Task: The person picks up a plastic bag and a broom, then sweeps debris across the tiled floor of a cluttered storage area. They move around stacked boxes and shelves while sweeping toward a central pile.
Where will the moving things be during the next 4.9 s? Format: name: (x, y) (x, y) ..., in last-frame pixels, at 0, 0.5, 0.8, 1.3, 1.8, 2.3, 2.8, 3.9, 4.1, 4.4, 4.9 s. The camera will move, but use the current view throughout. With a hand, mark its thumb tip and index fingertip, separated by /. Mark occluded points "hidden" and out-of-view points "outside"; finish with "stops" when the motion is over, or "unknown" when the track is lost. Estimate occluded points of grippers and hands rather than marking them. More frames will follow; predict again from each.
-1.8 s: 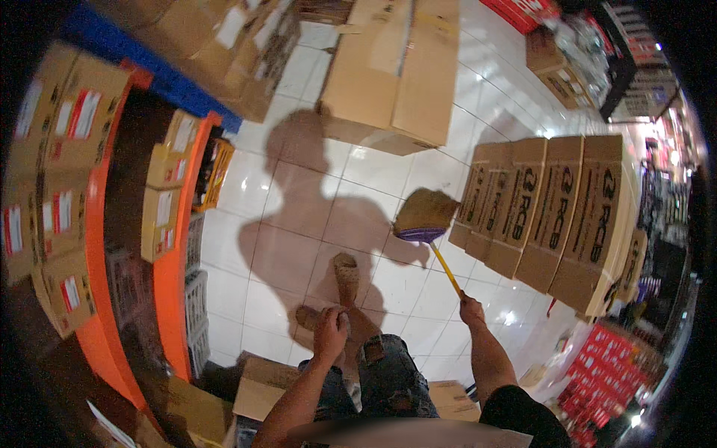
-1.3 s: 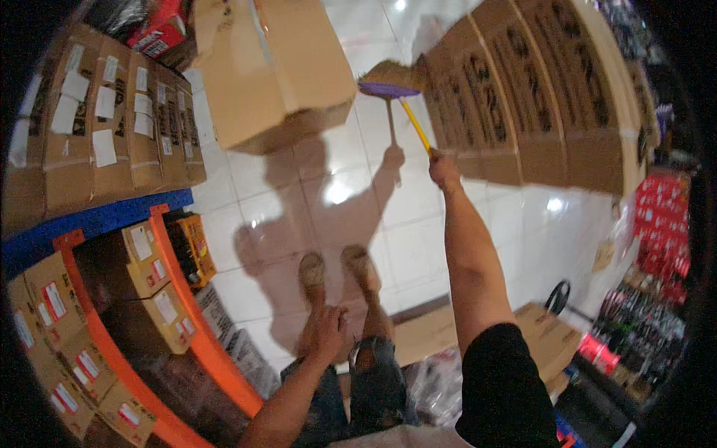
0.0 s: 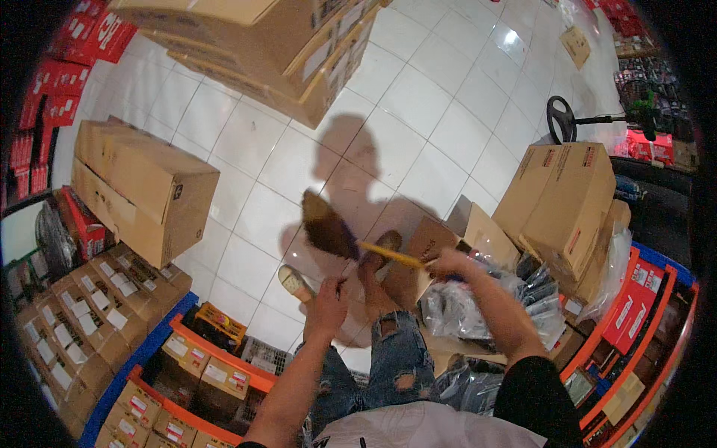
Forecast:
broom with yellow handle and purple head: (358, 244) (479, 117) (441, 164) (459, 151) (500, 65) (383, 121) (460, 28) (391, 14) (443, 26) (459, 8) (487, 42)
left hand: (343, 290)/(342, 280) (406, 248)/(404, 238) (405, 220)/(404, 213) (398, 139)/(402, 136) outside outside outside outside outside outside outside
right hand: (426, 270)/(423, 263) (516, 175)/(515, 166) (490, 267)/(487, 257) (494, 188)/(495, 189) (519, 141)/(518, 134) (467, 149)/(453, 153) (510, 59)/(505, 63) (459, 51)/(455, 53) (512, 67)/(510, 70) (535, 66)/(532, 68) (544, 72)/(542, 74)

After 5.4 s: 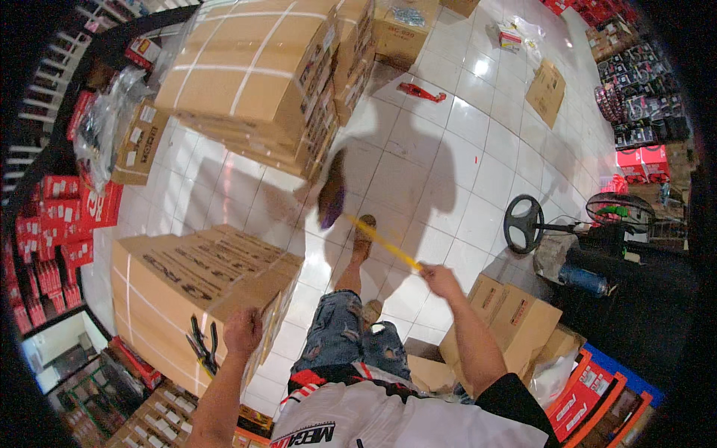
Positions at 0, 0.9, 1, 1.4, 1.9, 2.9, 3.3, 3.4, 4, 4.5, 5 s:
broom with yellow handle and purple head: (350, 218) (395, 155) (381, 160) (381, 159) (432, 84) (435, 68) (373, 172) (376, 190) (458, 102) (429, 252) (428, 183)
red plastic wrapper: (421, 92) (421, 92) (421, 92) (421, 92) (431, 87) (449, 58) (470, 81) stops
left hand: (256, 318)/(252, 313) (326, 107)/(327, 99) (312, 55)/(309, 52) (303, 36)/(299, 37) (302, 38)/(298, 37) (298, 38)/(294, 38) (296, 39)/(292, 40) (296, 40)/(291, 41) (289, 50)/(285, 49) (316, 41)/(320, 39) (311, 37)/(317, 36)
right hand: (419, 274)/(420, 269) (457, 193)/(460, 196) (447, 201)/(447, 203) (444, 166)/(443, 166) (477, 106)/(479, 106) (481, 113)/(481, 114) (461, 198)/(459, 196) (456, 204)/(456, 204) (501, 161)/(504, 162) (399, 338)/(409, 336) (421, 229)/(416, 233)

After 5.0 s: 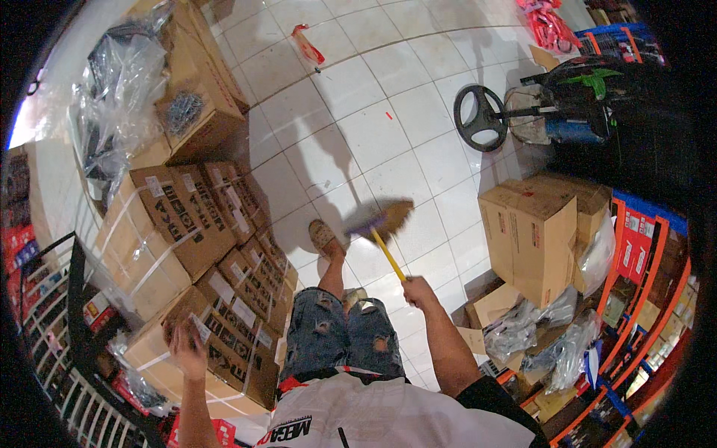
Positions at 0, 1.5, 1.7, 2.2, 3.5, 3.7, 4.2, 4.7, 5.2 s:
broom with yellow handle and purple head: (374, 232) (378, 93) (395, 79) (468, 200) (413, 84) (368, 83) (300, 18) (280, 208) (308, 47)
red plastic wrapper: (308, 47) (308, 47) (308, 47) (308, 47) (308, 47) (308, 47) (275, 14) outside outside
left hand: (188, 330)/(187, 322) (198, 354)/(189, 342) (180, 345)/(172, 334) (192, 335)/(188, 329) (208, 348)/(203, 342) (210, 348)/(203, 342) (208, 345)/(205, 340) stops
right hand: (403, 284)/(403, 290) (444, 143)/(443, 142) (475, 146)/(473, 139) (499, 231)/(502, 236) (478, 116)/(476, 116) (433, 104)/(433, 110) (380, 55)/(380, 55) (367, 162)/(363, 163) (357, 6)/(361, 4)

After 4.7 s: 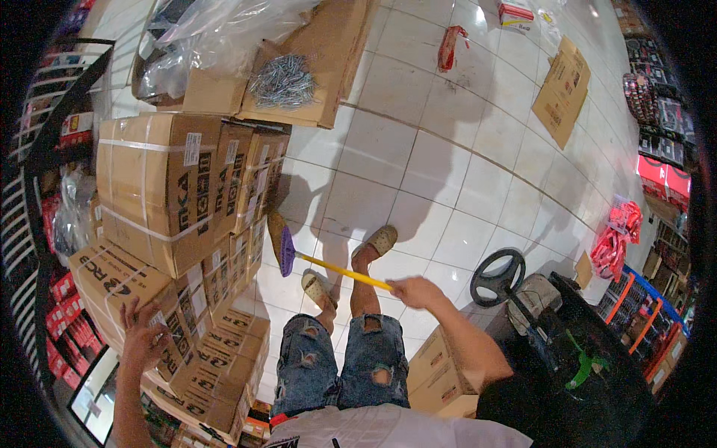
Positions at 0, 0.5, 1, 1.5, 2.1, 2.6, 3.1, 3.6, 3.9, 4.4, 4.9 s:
broom with yellow handle and purple head: (298, 255) (453, 135) (429, 96) (336, 172) (485, 39) (454, 43) (448, 2) outside outside (477, 51) (536, 15)
red plastic wrapper: (449, 49) (449, 49) (449, 49) (449, 49) (449, 49) (449, 49) (449, 49) (449, 49) (449, 49) (449, 49) outside
left hand: (164, 341)/(164, 335) (167, 341)/(166, 336) (172, 338)/(171, 339) (178, 340)/(174, 336) (385, 194)/(384, 189) (430, 171)/(426, 167) (429, 187)/(425, 186) (440, 164)/(435, 165) (438, 172)/(434, 169) (437, 139)/(431, 135) (418, 78)/(412, 77)
right hand: (397, 292)/(393, 284) (527, 156)/(530, 156) (532, 188)/(529, 175) (432, 181)/(430, 178) (556, 70)/(551, 67) (549, 65)/(539, 65) (514, 20)/(507, 19) (527, 10)/(521, 10) (565, 38)/(561, 37) (560, 115)/(553, 111) (585, 44)/(584, 46)

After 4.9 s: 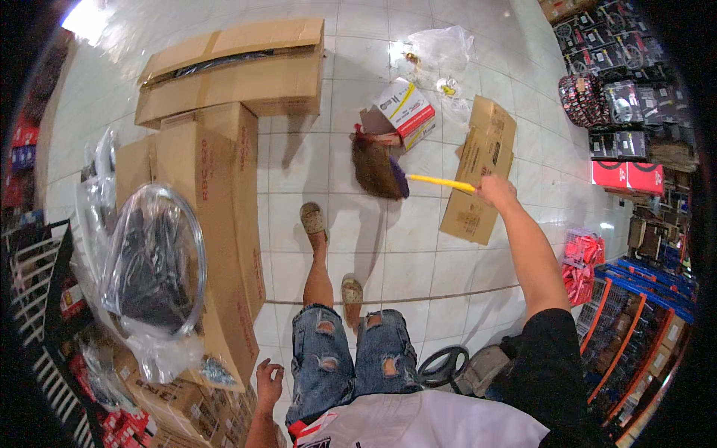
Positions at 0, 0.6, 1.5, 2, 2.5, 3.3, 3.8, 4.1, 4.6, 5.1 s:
broom with yellow handle and purple head: (408, 177) (413, 115) (432, 225) (452, 53) outside (391, 46) (401, 34) (384, 76) (376, 17) outside
red plastic wrapper: (378, 137) (391, 44) (388, 69) (388, 69) outside (307, 2) stops
small white, red and yellow carton: (404, 113) (430, 62) (471, 61) (453, 21) outside outside stops
left hand: (281, 371)/(279, 368) (223, 276)/(223, 273) (369, 109)/(364, 112) (336, 52)/(332, 56) (312, 51)/(308, 56) (315, 63)/(310, 67) (326, 105)/(321, 109) (323, 135)/(320, 136) (323, 147)/(320, 148) (299, 94)/(298, 95)
right hand: (478, 193)/(480, 191) (461, 229)/(467, 218) (415, 267)/(412, 273) (472, 97)/(470, 102) (425, 35)/(422, 35) (436, 90)/(433, 92) (494, 77)/(485, 76) (464, 75)/(454, 78) outside outside

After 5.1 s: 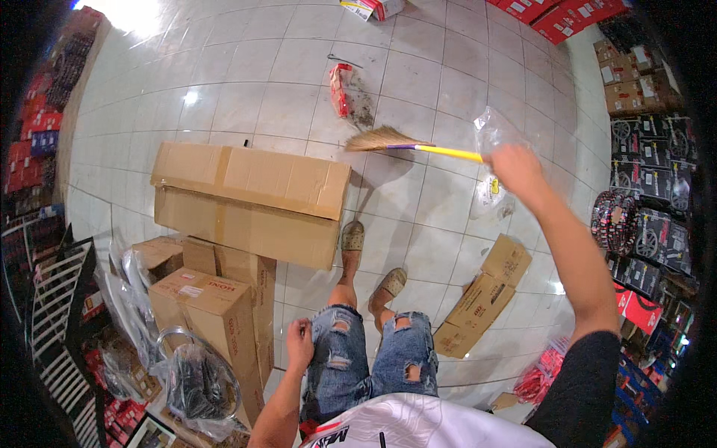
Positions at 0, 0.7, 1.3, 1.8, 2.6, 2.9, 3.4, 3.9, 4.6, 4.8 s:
broom with yellow handle and purple head: (416, 147) (436, 131) (463, 231) (482, 399) (523, 291) (513, 230) (547, 290) (538, 232) (528, 166) (556, 304)
flattened cardboard sheet: (484, 296) (484, 296) (484, 296) (484, 296) (487, 254) (459, 203) (312, 53) stops
large clear plastic bag: (499, 132) (499, 132) (499, 132) (499, 132) (566, 215) (479, 77) stops
small plastic bag with yellow label: (491, 190) (491, 190) (491, 190) (491, 190) (479, 176) (422, 113) (264, 28) stops
left hand: (308, 327)/(307, 323) (294, 296)/(294, 293) (304, 280)/(304, 278) (367, 286)/(363, 284) (447, 322)/(442, 319) (436, 313)/(431, 309) (435, 323)/(430, 320) (473, 274)/(468, 273) (472, 204)/(470, 204) (503, 204)/(501, 205)
right hand: (494, 164)/(498, 167) (466, 138)/(463, 140) (477, 369)/(487, 357) (426, 437)/(420, 442) (484, 335)/(484, 331) (473, 284)/(473, 280) (507, 366)/(513, 361) (514, 270)/(513, 269) (541, 274)/(543, 264) (544, 373)/(545, 371)

